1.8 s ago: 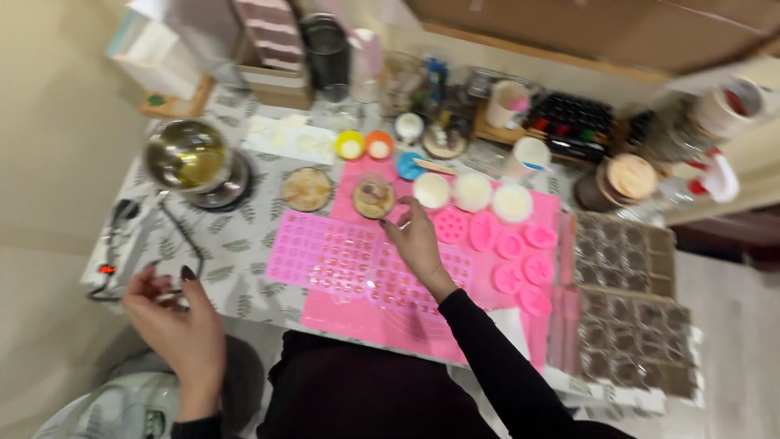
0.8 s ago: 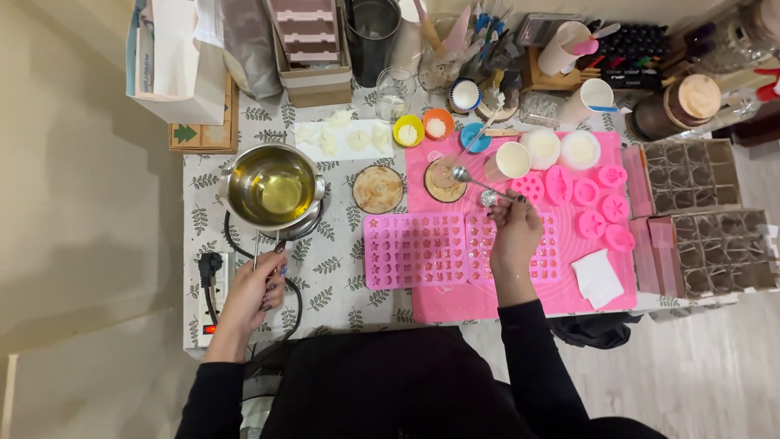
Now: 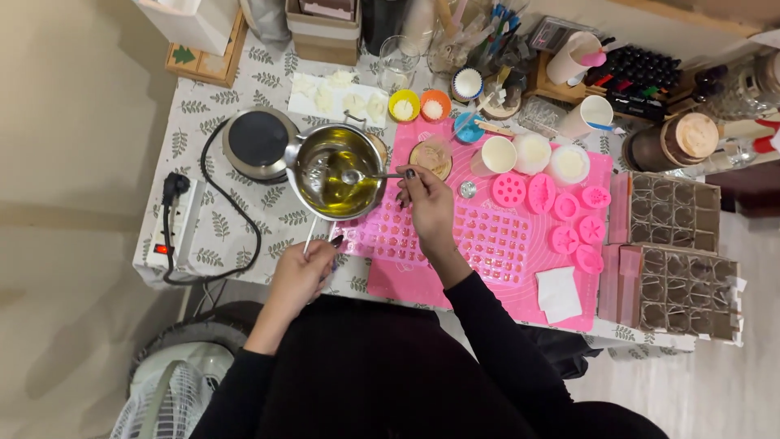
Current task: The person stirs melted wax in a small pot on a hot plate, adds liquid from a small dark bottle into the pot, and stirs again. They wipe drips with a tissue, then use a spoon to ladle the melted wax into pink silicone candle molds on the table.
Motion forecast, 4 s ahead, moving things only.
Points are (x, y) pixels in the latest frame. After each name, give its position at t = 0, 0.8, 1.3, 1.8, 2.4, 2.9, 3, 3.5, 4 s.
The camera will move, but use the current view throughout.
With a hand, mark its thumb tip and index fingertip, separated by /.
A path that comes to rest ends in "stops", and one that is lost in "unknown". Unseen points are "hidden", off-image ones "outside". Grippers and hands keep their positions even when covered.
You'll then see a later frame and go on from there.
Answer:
small steel melting pot with wire handle: (338, 172) (343, 182) (335, 189) (339, 193) (337, 195) (346, 196) (343, 197) (331, 198) (333, 198)
small metal spoon: (378, 177) (385, 193) (417, 187) (420, 192) (406, 199) (377, 214) (385, 212) (412, 199) (407, 203)
left hand: (332, 248)/(335, 261) (340, 255)/(342, 269) (331, 258)/(334, 270) (336, 260)/(340, 274) (335, 260)/(337, 276) (343, 263)/(339, 282) (341, 263)/(340, 277) (331, 264)/(332, 276) (332, 264)/(330, 281)
right hand: (407, 175)/(396, 171) (419, 188)/(406, 187) (445, 183)/(434, 183) (438, 194)/(429, 190) (440, 201)/(429, 198) (407, 208)/(396, 209) (413, 207)/(401, 206) (436, 197)/(424, 197) (420, 211)/(413, 206)

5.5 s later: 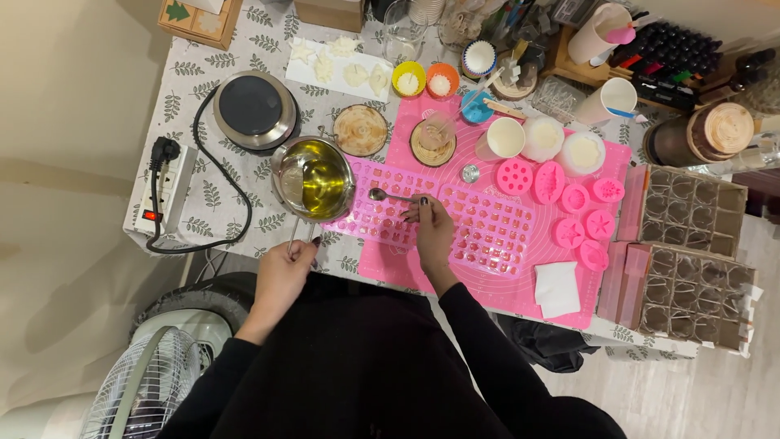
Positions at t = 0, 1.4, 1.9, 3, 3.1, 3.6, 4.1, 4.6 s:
small metal spoon: (400, 199) (396, 203) (392, 202) (400, 208) (399, 208) (392, 217) (396, 212) (383, 215)
right hand: (424, 200)/(412, 198) (423, 202)/(411, 201) (412, 209)/(401, 204) (423, 209)/(411, 207) (425, 209)/(414, 207) (412, 220)/(404, 217) (418, 217)/(408, 213) (398, 223)/(390, 216)

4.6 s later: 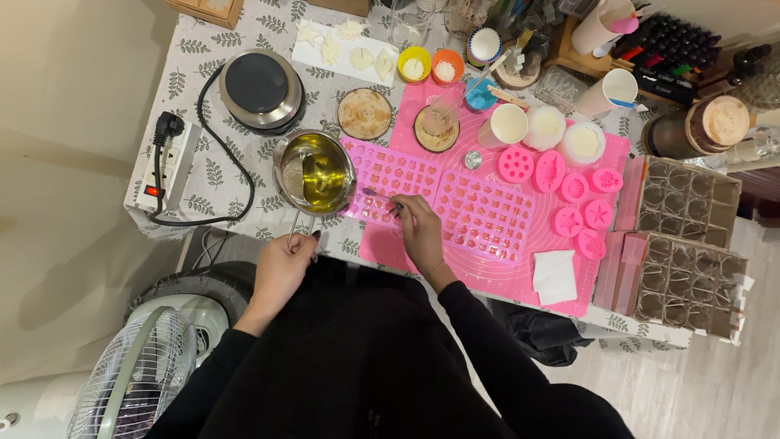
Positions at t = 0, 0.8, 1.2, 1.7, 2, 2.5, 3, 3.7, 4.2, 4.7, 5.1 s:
small steel melting pot with wire handle: (314, 173) (324, 174) (319, 174) (313, 172) (313, 173) (320, 176) (305, 173) (307, 173) (312, 175) (295, 178) (294, 180)
small metal spoon: (385, 198) (369, 186) (390, 190) (391, 200) (397, 195) (364, 189) (386, 200) (386, 209) (357, 186) (369, 193) (380, 203)
left hand: (315, 240)/(311, 255) (317, 241)/(309, 257) (314, 240)/(308, 255) (310, 238)/(305, 255) (310, 240)/(308, 254) (313, 243)/(309, 258) (303, 239)/(303, 248) (306, 240)/(303, 255) (308, 242)/(303, 258) (297, 245)/(293, 258) (295, 247)/(291, 262)
right hand: (401, 206)/(393, 199) (394, 183)/(382, 180) (420, 186)/(407, 186) (416, 200)/(405, 197) (421, 198)/(411, 195) (387, 183)/(375, 185) (417, 193)/(404, 194) (398, 214)/(390, 210) (381, 180)/(369, 179) (398, 185)/(385, 186) (405, 197)/(392, 199)

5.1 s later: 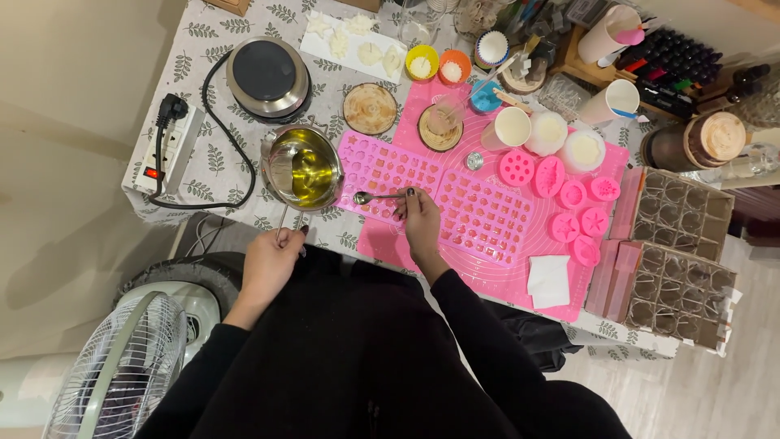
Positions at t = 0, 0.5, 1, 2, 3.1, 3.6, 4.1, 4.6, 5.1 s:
right hand: (412, 192)/(399, 193) (395, 202)/(388, 199) (414, 204)/(402, 200) (411, 203)/(400, 198) (418, 208)/(405, 208) (417, 202)/(404, 204) (413, 209)/(401, 210) (418, 205)/(405, 206) (426, 202)/(413, 201)

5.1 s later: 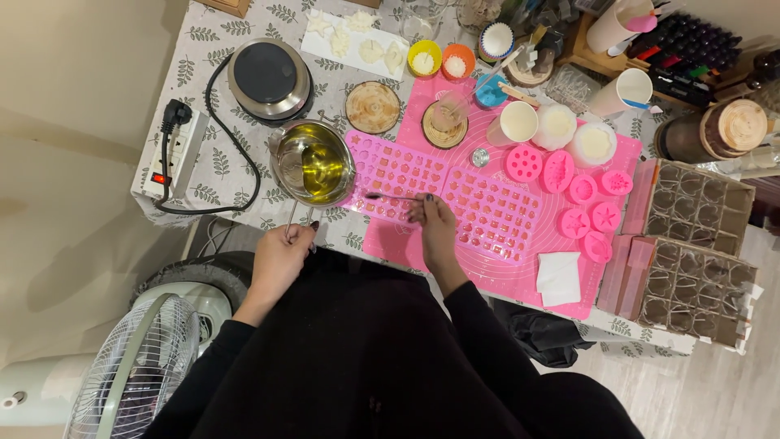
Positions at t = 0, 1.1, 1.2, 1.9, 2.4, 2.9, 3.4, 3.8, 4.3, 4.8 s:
small metal spoon: (397, 198) (368, 172) (368, 174) (398, 182) (394, 180) (382, 169) (371, 176) (399, 173) (393, 172) (367, 172)
right hand: (430, 199)/(417, 198) (395, 170)/(382, 168) (394, 171)/(381, 171) (427, 181)/(413, 180) (417, 183)/(407, 178) (417, 169)/(402, 168) (400, 170)/(387, 172) (430, 170)/(416, 171) (408, 177)/(400, 173) (392, 167)/(379, 167)

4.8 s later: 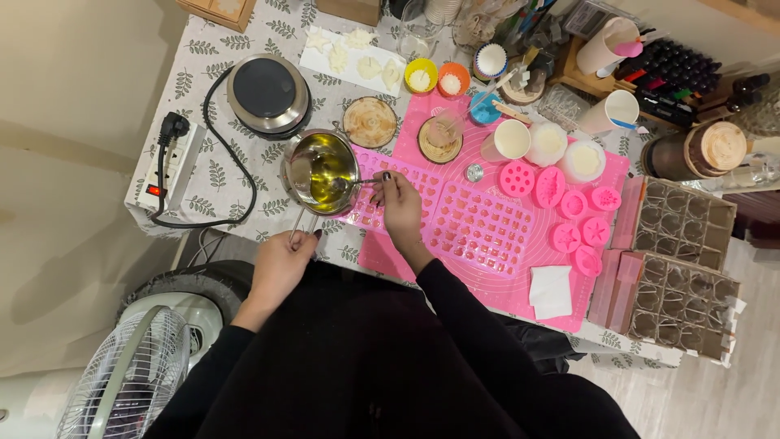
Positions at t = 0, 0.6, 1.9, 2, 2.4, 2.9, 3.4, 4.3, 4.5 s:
small metal spoon: (363, 182) (395, 182) (371, 175) (365, 178) (379, 178) (404, 175) (400, 174) (395, 172) (403, 169)
right hand: (388, 177)/(376, 177) (424, 181)/(411, 180) (399, 171)/(385, 170) (392, 173)/(380, 171) (410, 175)/(397, 175) (429, 177)/(416, 175) (429, 177)/(415, 174) (425, 172)/(412, 172) (432, 168)/(419, 168)

